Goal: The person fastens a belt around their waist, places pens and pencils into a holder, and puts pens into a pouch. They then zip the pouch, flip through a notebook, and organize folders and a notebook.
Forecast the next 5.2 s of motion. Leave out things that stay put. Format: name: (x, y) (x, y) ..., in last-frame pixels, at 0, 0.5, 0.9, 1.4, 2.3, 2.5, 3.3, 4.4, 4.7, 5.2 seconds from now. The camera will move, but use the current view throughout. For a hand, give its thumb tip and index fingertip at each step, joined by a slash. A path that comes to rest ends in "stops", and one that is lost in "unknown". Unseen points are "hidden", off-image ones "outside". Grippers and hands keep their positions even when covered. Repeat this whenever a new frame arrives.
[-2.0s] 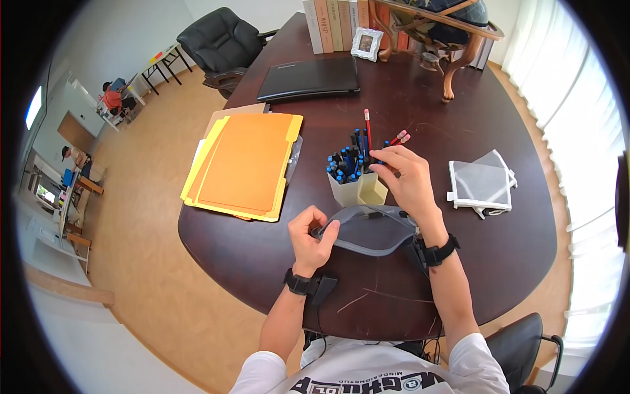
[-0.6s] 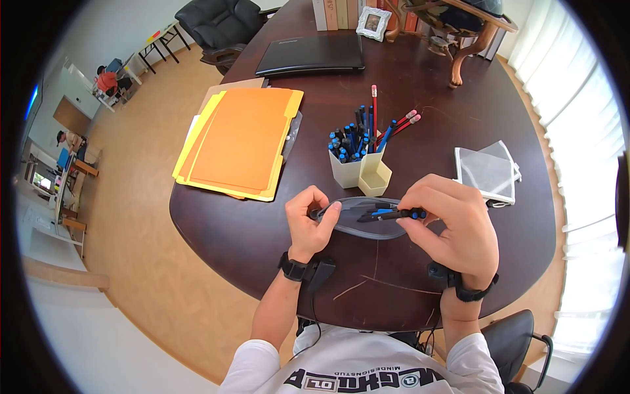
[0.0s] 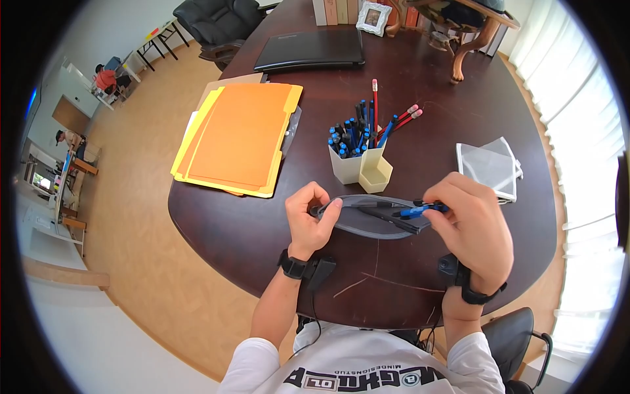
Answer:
gray mesh zipper pouch: (372, 217) (377, 218) (373, 218) (375, 222) (379, 220) (380, 219) (381, 216) (386, 225) stops
bunch of blue and black pens: (406, 213) (419, 220) (389, 217) (382, 211) (382, 214) (385, 217) (375, 207) (383, 220) (385, 223) (391, 226)
left hand: (338, 199)/(324, 207) (339, 200)/(324, 208) (340, 201)/(326, 208) (341, 201)/(327, 208) (339, 199)/(326, 207) (340, 199)/(326, 207) (345, 203)/(330, 207) (373, 235)/(381, 221) (365, 227)/(368, 218) (364, 231)/(371, 220)
right hand: (431, 214)/(434, 204) (453, 230)/(464, 217) (418, 228)/(417, 215) (418, 229)/(418, 215) (433, 247)/(433, 241) (437, 247)/(437, 240) (423, 221)/(427, 212) (411, 225)/(417, 223) (409, 226)/(415, 224) (408, 220)/(416, 217)

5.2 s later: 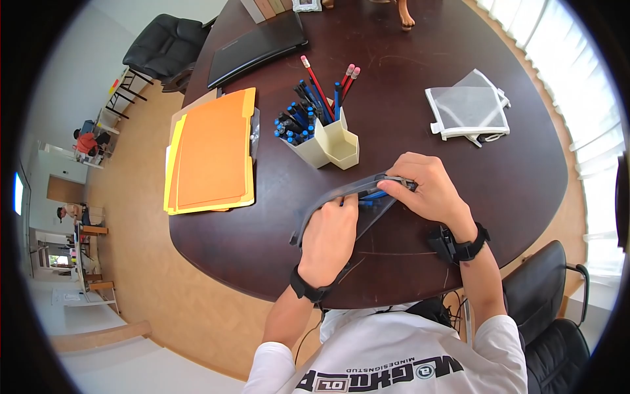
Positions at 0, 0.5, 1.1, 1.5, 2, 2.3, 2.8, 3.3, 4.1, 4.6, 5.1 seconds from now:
gray mesh zipper pouch: (362, 203) (354, 198) (356, 185) (353, 187) (376, 176) (353, 186) (352, 186) (362, 185) (378, 184) (372, 183) (352, 191)
bunch of blue and black pens: (370, 198) (360, 172) (360, 172) (360, 172) (360, 172) (360, 172) (360, 172) (360, 172) (360, 172) hidden hidden
black pen: hidden hidden (292, 129) (263, 123) (356, 186) (366, 185) (366, 185) (366, 185) hidden hidden hidden
black pen: hidden hidden hidden hidden hidden hidden (320, 105) (332, 193) hidden hidden hidden
left hand: (343, 211)/(347, 197) (307, 200)/(302, 197) (300, 141)/(287, 117) (241, 131)/(230, 123) (374, 208)/(377, 184) (318, 154)/(311, 126) (319, 109)/(317, 95) (294, 211)/(304, 202) (354, 194)/(365, 186) (356, 193)/(356, 180) (279, 113)/(270, 108)
right hand: (382, 187)/(391, 182) (391, 172)/(399, 169) (400, 158)/(408, 158) (399, 160)/(407, 160) (399, 163)/(408, 160) (400, 162)/(408, 161) (395, 168)/(405, 166) unknown

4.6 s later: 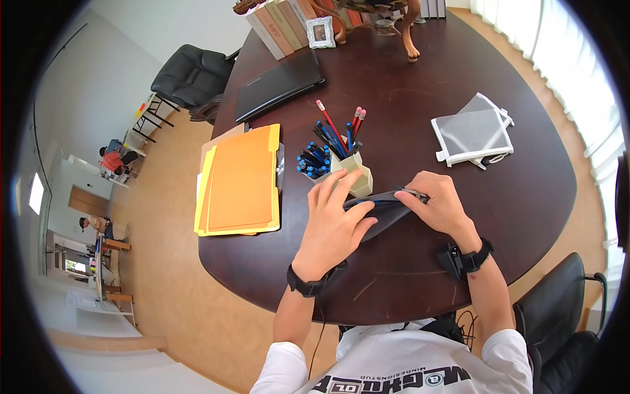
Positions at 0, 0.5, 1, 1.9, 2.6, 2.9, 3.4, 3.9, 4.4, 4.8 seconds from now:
gray mesh zipper pouch: (380, 210) (363, 217) (361, 218) (359, 215) (364, 216) (364, 215) (361, 213) (361, 213) (376, 208) (384, 209)
black pen: hidden (309, 157) (279, 155) (359, 234) hidden hidden hidden hidden hidden hidden
black pen: hidden hidden hidden hidden hidden (346, 140) (317, 136) (336, 222) (365, 214) hidden
left hand: (366, 218)/(365, 207) (301, 151)/(293, 146) (263, 162)/(260, 157) (379, 253)/(385, 246) (337, 173)/(337, 156) (350, 156)/(355, 142) (303, 145)/(298, 138) (331, 260)/(328, 256) (364, 230)/(371, 218) (374, 222)/(377, 203)

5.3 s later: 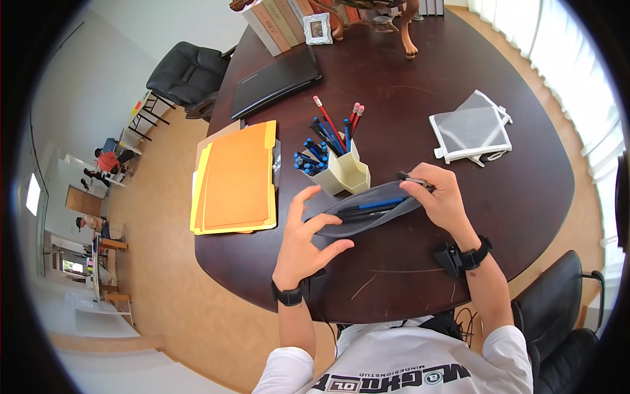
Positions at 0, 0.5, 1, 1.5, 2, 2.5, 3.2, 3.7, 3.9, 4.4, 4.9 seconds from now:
gray mesh zipper pouch: (366, 210) (365, 198) (358, 200) (353, 201) (352, 199) (353, 199) (359, 198) (351, 201) (351, 203) stops
black pen: hidden hidden hidden hidden (312, 140) (301, 130) (344, 214) (344, 214) hidden hidden hidden
left hand: (347, 239)/(336, 224) (331, 216)/(325, 212) (336, 219)/(330, 215) (322, 214)/(306, 196) (309, 134)/(296, 123) (281, 124)/(276, 121) (331, 210)/(327, 194) (298, 153)/(295, 138) (309, 147)/(305, 136) (308, 143)/(304, 144) (285, 149)/(286, 140)
right hand: (401, 186)/(405, 183) (400, 195)/(400, 177) (399, 203)/(406, 189) (401, 205)/(408, 203) (404, 199)/(414, 206) (406, 197)/(415, 203) (405, 197)/(413, 203) (404, 202)/(410, 201) (402, 205)/(409, 201) (405, 194)/(414, 196) (403, 196)/(416, 196)

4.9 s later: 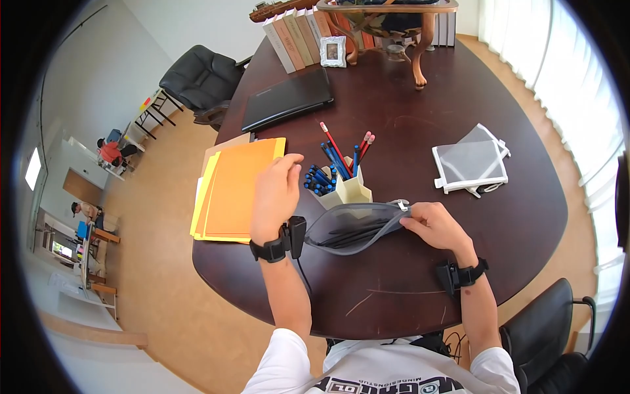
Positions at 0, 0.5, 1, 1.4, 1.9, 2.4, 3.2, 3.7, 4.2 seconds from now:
bunch of blue pens: hidden hidden (320, 176) (321, 177) (317, 175) (309, 169) (297, 204) (314, 214) (348, 227)
left hand: (298, 168)/(299, 160) (297, 175)/(312, 161) (299, 177)/(313, 168) (304, 177)/(315, 170) (303, 176)/(307, 163) (289, 164)/(288, 156) (271, 199)/(266, 196) (304, 209)/(300, 200) (339, 213)/(346, 200)

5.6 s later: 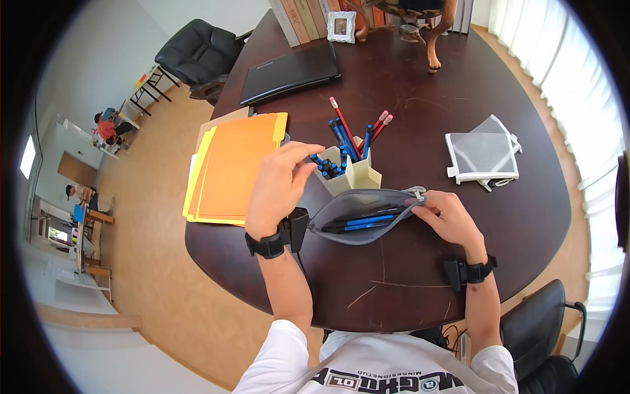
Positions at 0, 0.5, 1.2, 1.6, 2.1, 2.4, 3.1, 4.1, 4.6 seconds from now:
gray mesh zipper pouch: (362, 216) (362, 216) (362, 217) (362, 217) (365, 217) (380, 224) (384, 217) (394, 210) (393, 210)
pair of blue pens: (321, 164) (320, 166) (304, 154) (289, 168) (338, 190) (370, 201) (394, 203) (403, 200) (398, 205)
left hand: (313, 165)/(319, 149) (320, 175)/(324, 158) (291, 143)/(283, 137) (268, 163)/(254, 155) (338, 191)/(337, 175) (366, 198)/(384, 184) (385, 198)/(390, 176) (383, 219)/(384, 203) (379, 215)/(382, 202)
right hand: (419, 210)/(412, 203) (419, 209)/(412, 202) (414, 209)/(425, 212) (416, 209)/(421, 208) (419, 210)/(413, 203) (415, 210)/(427, 212) (418, 211)/(419, 207) stops

